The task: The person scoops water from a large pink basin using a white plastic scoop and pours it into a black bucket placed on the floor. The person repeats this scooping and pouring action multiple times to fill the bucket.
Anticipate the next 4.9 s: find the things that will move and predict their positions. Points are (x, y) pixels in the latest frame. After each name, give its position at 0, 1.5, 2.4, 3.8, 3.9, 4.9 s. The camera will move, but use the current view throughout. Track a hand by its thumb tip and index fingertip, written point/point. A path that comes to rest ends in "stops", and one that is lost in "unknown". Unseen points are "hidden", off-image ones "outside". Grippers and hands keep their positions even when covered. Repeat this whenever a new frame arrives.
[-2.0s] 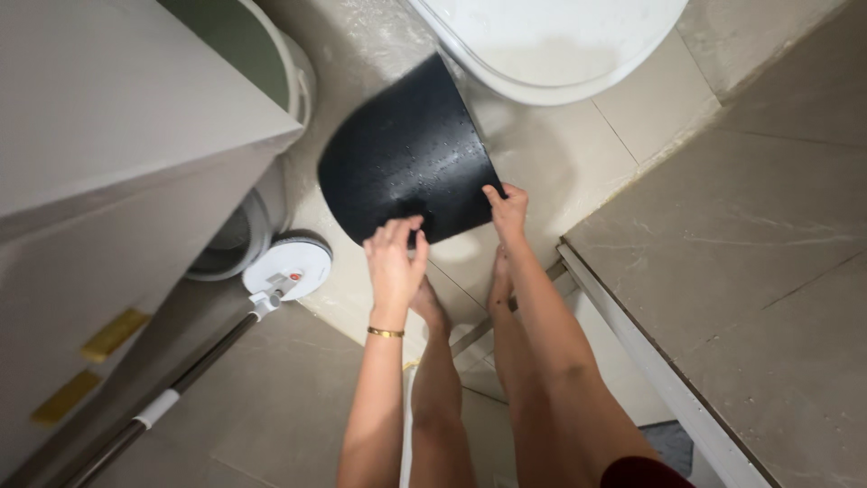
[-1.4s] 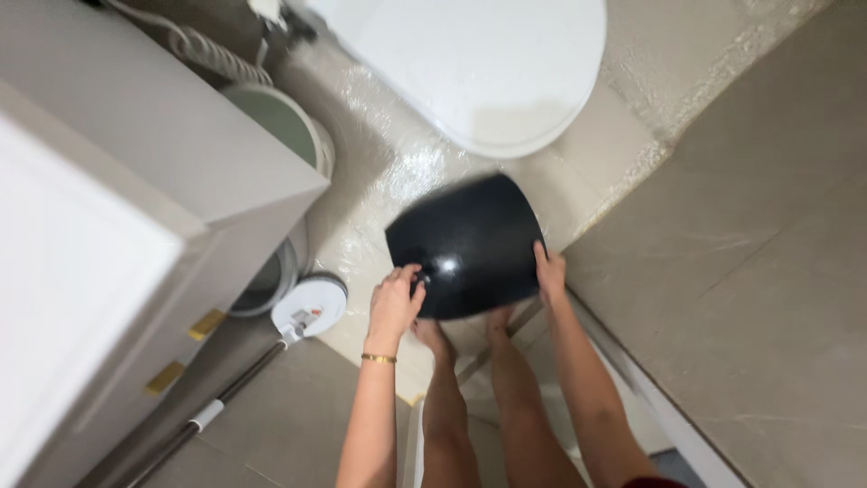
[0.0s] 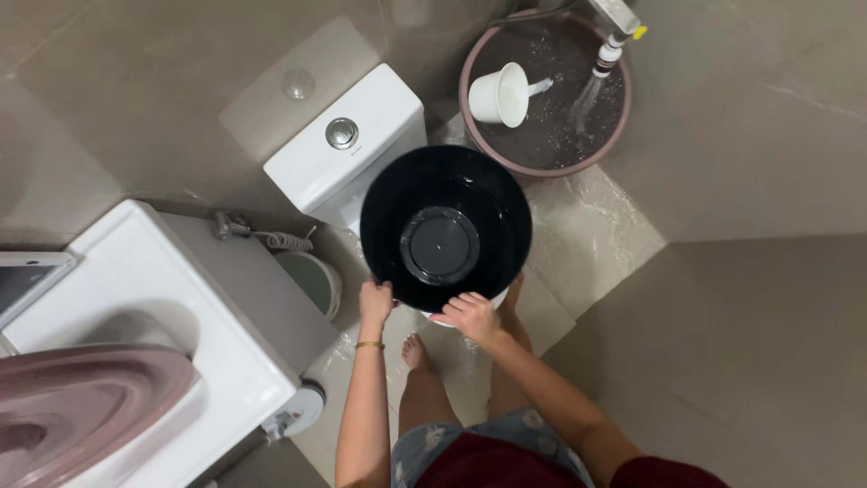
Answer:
black plastic bucket: (444, 228) (451, 242) (466, 255) (458, 259) (456, 257) (435, 210)
white plastic scoop: (500, 96) (536, 121) (524, 146) (553, 131) (550, 136) (510, 231)
left hand: (387, 283)/(385, 283) (470, 243)/(456, 234) (450, 220)/(437, 206) (445, 287)/(461, 270) (442, 290)/(454, 272) (484, 288)/(479, 296)
right hand: (430, 322)/(449, 314) (547, 143)/(556, 154) (549, 197)/(549, 204) (558, 172)/(567, 161) (556, 175)/(564, 165) (553, 280)/(552, 260)

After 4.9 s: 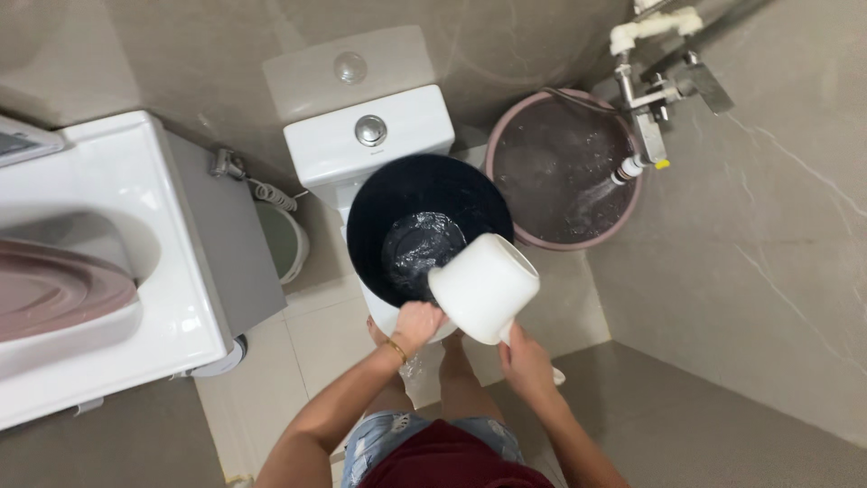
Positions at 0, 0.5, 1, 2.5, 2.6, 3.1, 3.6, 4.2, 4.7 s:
black plastic bucket: (428, 230) (428, 266) (490, 387) (382, 352) (344, 360) (288, 429) (201, 449) (209, 436) (196, 414)
white plastic scoop: (484, 287) (567, 280) (673, 428) (507, 276) (474, 266) (341, 307) (244, 396) (240, 381) (243, 362)
left hand: (440, 318)/(433, 323) (460, 284)/(432, 289) (506, 363)/(471, 362) (409, 370)/(387, 373) (385, 390)/(361, 386) (319, 453)/(313, 437) (251, 459)/(251, 461) (241, 454)/(241, 473) (246, 434)/(239, 445)
right hand: (502, 342)/(508, 324) (540, 329)/(549, 325) (616, 448)/(628, 446) (502, 336)/(509, 328) (477, 323)/(483, 317) (360, 345)/(363, 345) (265, 411)/(273, 412) (259, 395)/(267, 391) (265, 381)/(269, 380)

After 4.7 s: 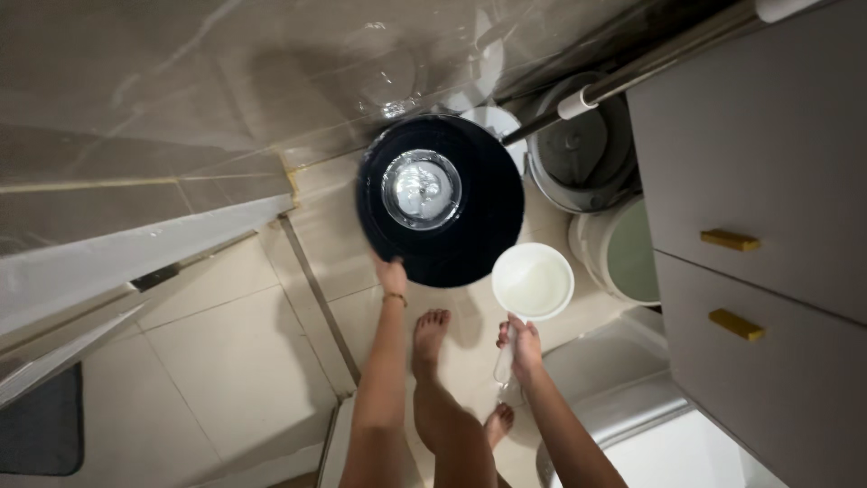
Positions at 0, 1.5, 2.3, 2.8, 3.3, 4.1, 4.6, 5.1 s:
black plastic bucket: (440, 201) (515, 314) (515, 314) (515, 314) (515, 314) (458, 208) (447, 191) (447, 191)
white plastic scoop: (532, 282) (821, 366) outside (847, 423) (820, 392) (800, 390) outside outside
spin mop with round white head: (610, 87) (619, 50) (542, 55) (649, 100) (755, 119) stops
left hand: (394, 254)/(371, 238) (707, 79)/(680, 32) (623, 48)/(599, 37) (696, 109)/(677, 74) (723, 122)/(711, 20) (562, 232)/(533, 201) (673, 365)/(671, 347) outside
right hand: (509, 318)/(509, 321) (767, 457)/(757, 468) outside outside outside outside outside outside

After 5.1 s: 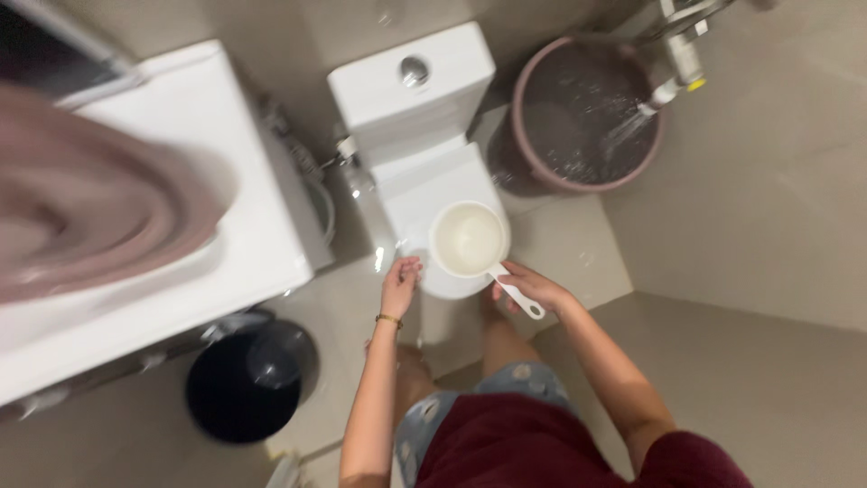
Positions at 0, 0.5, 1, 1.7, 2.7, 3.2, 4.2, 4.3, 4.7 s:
white plastic scoop: (469, 240) (611, 139) (589, 127) (463, 206) (248, 358) (220, 373) (609, 140) (600, 138) (581, 128)
left hand: (415, 266)/(417, 260) (577, 201)/(575, 197) (570, 187)/(565, 181) (482, 244)/(486, 240) (293, 377)/(285, 364) (298, 373)/(289, 361) (578, 183)/(586, 183) (572, 180)/(581, 180) (572, 180)/(566, 171)
right hand: (504, 275)/(494, 271) (595, 169)/(603, 166) (589, 154)/(582, 157) (500, 242)/(489, 243) (293, 375)/(286, 366) (281, 390)/(267, 384) (586, 172)/(591, 173) (578, 169)/(585, 168) (581, 161)/(575, 166)

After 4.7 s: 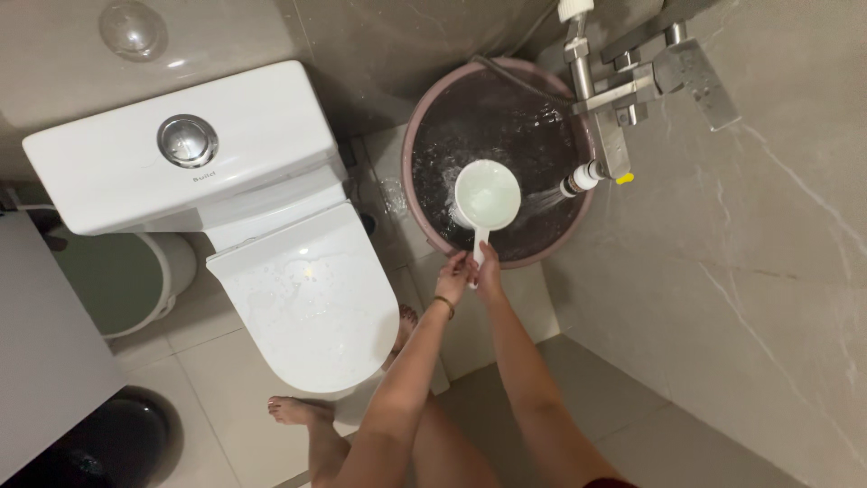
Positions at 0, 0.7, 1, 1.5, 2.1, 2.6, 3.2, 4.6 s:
white plastic scoop: (486, 195) (275, 350) outside outside outside (176, 417) (540, 215) (186, 449)
left hand: (470, 263)/(466, 248) (324, 425)/(330, 394) outside outside outside (250, 436)/(255, 417) (504, 309)/(504, 273) outside/(285, 477)
right hand: (483, 239)/(476, 243) (324, 426)/(317, 420) outside outside outside (236, 454)/(230, 453) (509, 264)/(519, 260) outside

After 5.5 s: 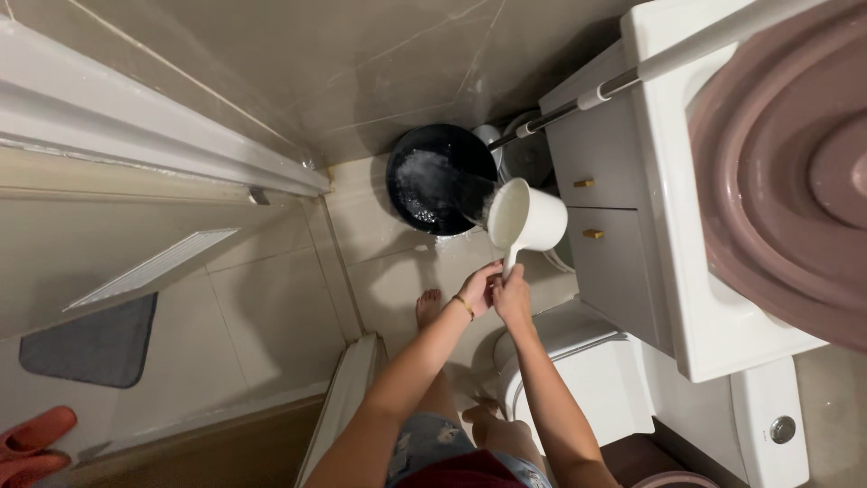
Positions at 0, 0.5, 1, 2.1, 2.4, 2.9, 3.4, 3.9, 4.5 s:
white plastic scoop: (526, 217) (548, 207) (619, 399) outside outside outside (553, 320) (528, 232) (548, 218)
left hand: (499, 267)/(508, 260) (508, 265)/(518, 260) (581, 442)/(582, 434) outside outside outside (544, 377)/(542, 377) (509, 277)/(515, 279) (516, 272)/(527, 273)
right hand: (499, 276)/(511, 272) (510, 278)/(516, 262) (594, 444)/(579, 438) outside outside outside (555, 398)/(542, 383) (509, 288)/(515, 287) (521, 286)/(522, 280)

